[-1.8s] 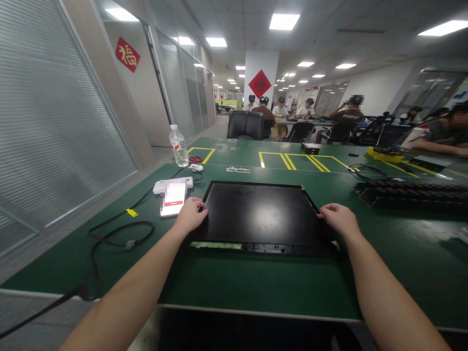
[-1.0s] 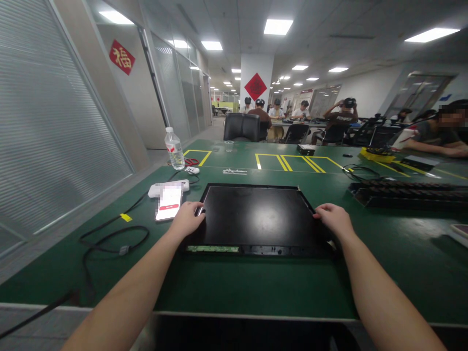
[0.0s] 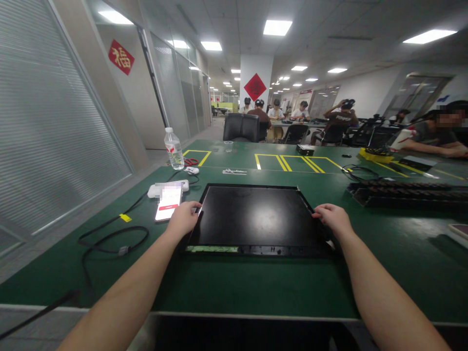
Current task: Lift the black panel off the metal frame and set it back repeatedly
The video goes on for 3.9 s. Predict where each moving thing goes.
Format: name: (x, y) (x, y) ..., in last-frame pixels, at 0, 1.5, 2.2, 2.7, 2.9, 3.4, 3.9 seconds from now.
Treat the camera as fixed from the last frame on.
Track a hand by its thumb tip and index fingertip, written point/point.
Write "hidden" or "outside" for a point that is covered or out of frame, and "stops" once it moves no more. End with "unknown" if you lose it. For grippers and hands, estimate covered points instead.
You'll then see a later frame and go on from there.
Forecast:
left hand: (195, 214)/(201, 208) (193, 213)/(196, 215) (202, 206)/(198, 199) (207, 203)/(207, 199) (208, 205)/(200, 197) (206, 202)/(201, 198) (208, 201)/(200, 195)

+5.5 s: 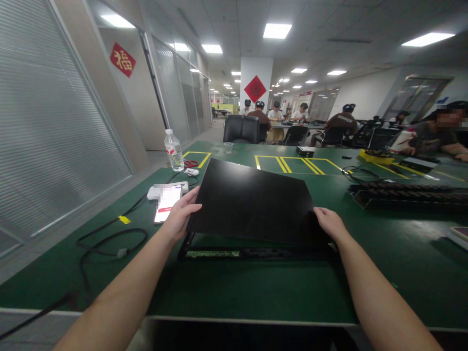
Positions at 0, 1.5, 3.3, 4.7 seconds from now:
thin black panel: (256, 200) (289, 192) (346, 198) (337, 198)
left hand: (204, 206)/(205, 186) (191, 198)/(192, 196) (204, 218)/(211, 210) (212, 222)/(215, 217)
right hand: (314, 208)/(310, 211) (344, 204)/(339, 191) (341, 206)/(352, 207) (334, 212)/(340, 208)

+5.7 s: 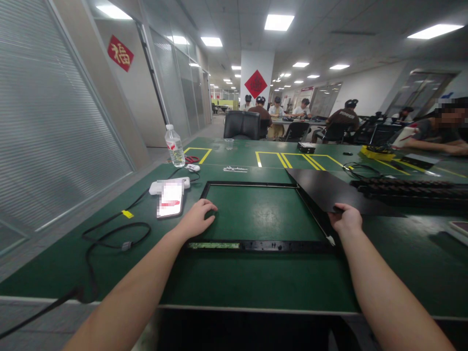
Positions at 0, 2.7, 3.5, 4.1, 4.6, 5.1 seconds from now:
thin black panel: (337, 192) (259, 195) (242, 197) (250, 200) (253, 203) (255, 204)
left hand: (215, 217)/(218, 213) (192, 192)/(199, 185) (185, 190)/(189, 180) (194, 196)/(198, 185) (199, 200)/(198, 191) (201, 201)/(201, 191)
right hand: (334, 206)/(341, 202) (318, 202)/(319, 195) (317, 203)/(312, 195) (319, 200)/(313, 197) (319, 200)/(315, 199) (319, 201)/(317, 200)

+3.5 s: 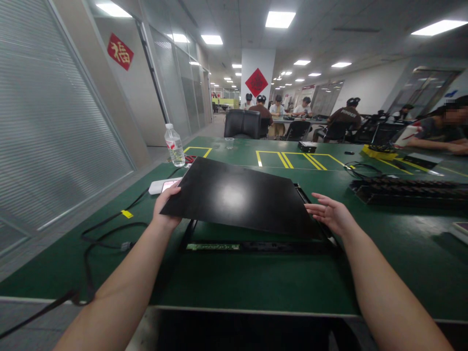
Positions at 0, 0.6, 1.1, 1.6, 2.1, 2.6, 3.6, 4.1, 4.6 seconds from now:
thin black panel: (241, 197) (249, 200) (252, 203) stops
left hand: (183, 190)/(187, 180) (192, 196)/(196, 185) (197, 200)/(196, 191) (200, 201)/(199, 191) (202, 201)/(201, 192) (203, 203)/(203, 193) stops
right hand: (317, 203)/(312, 195) (319, 200)/(314, 197) (320, 200)/(316, 198) (320, 201)/(318, 199) (320, 200)/(318, 200) (317, 201)/(318, 201) (314, 208)/(313, 208) stops

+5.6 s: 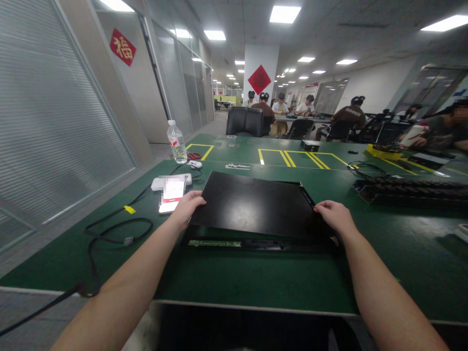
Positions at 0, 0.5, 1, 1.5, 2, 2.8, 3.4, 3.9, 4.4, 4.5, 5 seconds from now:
left hand: (206, 203)/(206, 195) (208, 197)/(207, 191) (209, 198)/(207, 191) (208, 205)/(208, 202) (207, 208)/(205, 207) (205, 208)/(205, 206) (205, 208)/(205, 205) (205, 207)/(207, 199) (199, 206)/(200, 198) (198, 208)/(200, 200) (197, 207)/(199, 205)
right hand: (317, 208)/(316, 211) (317, 208)/(315, 210) (317, 208)/(316, 210) (318, 209)/(315, 210) (317, 209)/(315, 210) (317, 209)/(315, 209) (316, 209)/(315, 210) (318, 207)/(315, 207) (323, 206)/(320, 206) (321, 209)/(319, 208) (321, 216)/(315, 209)

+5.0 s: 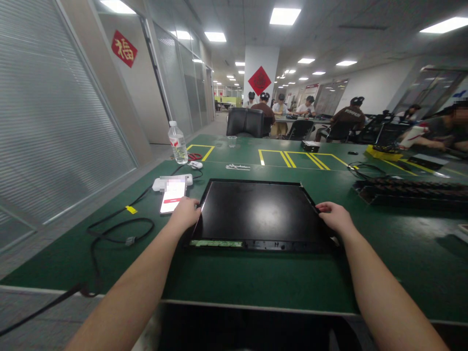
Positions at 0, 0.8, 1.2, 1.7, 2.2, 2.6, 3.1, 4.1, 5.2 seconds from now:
thin black panel: (258, 210) (259, 206) (259, 205) (259, 203) stops
left hand: (198, 208)/(200, 206) (202, 204)/(209, 201) (207, 202)/(208, 194) (206, 200)/(206, 191) (206, 199)/(206, 190) (210, 200)/(204, 189) (211, 198)/(208, 193) (211, 196)/(210, 192) (210, 193)/(213, 186)

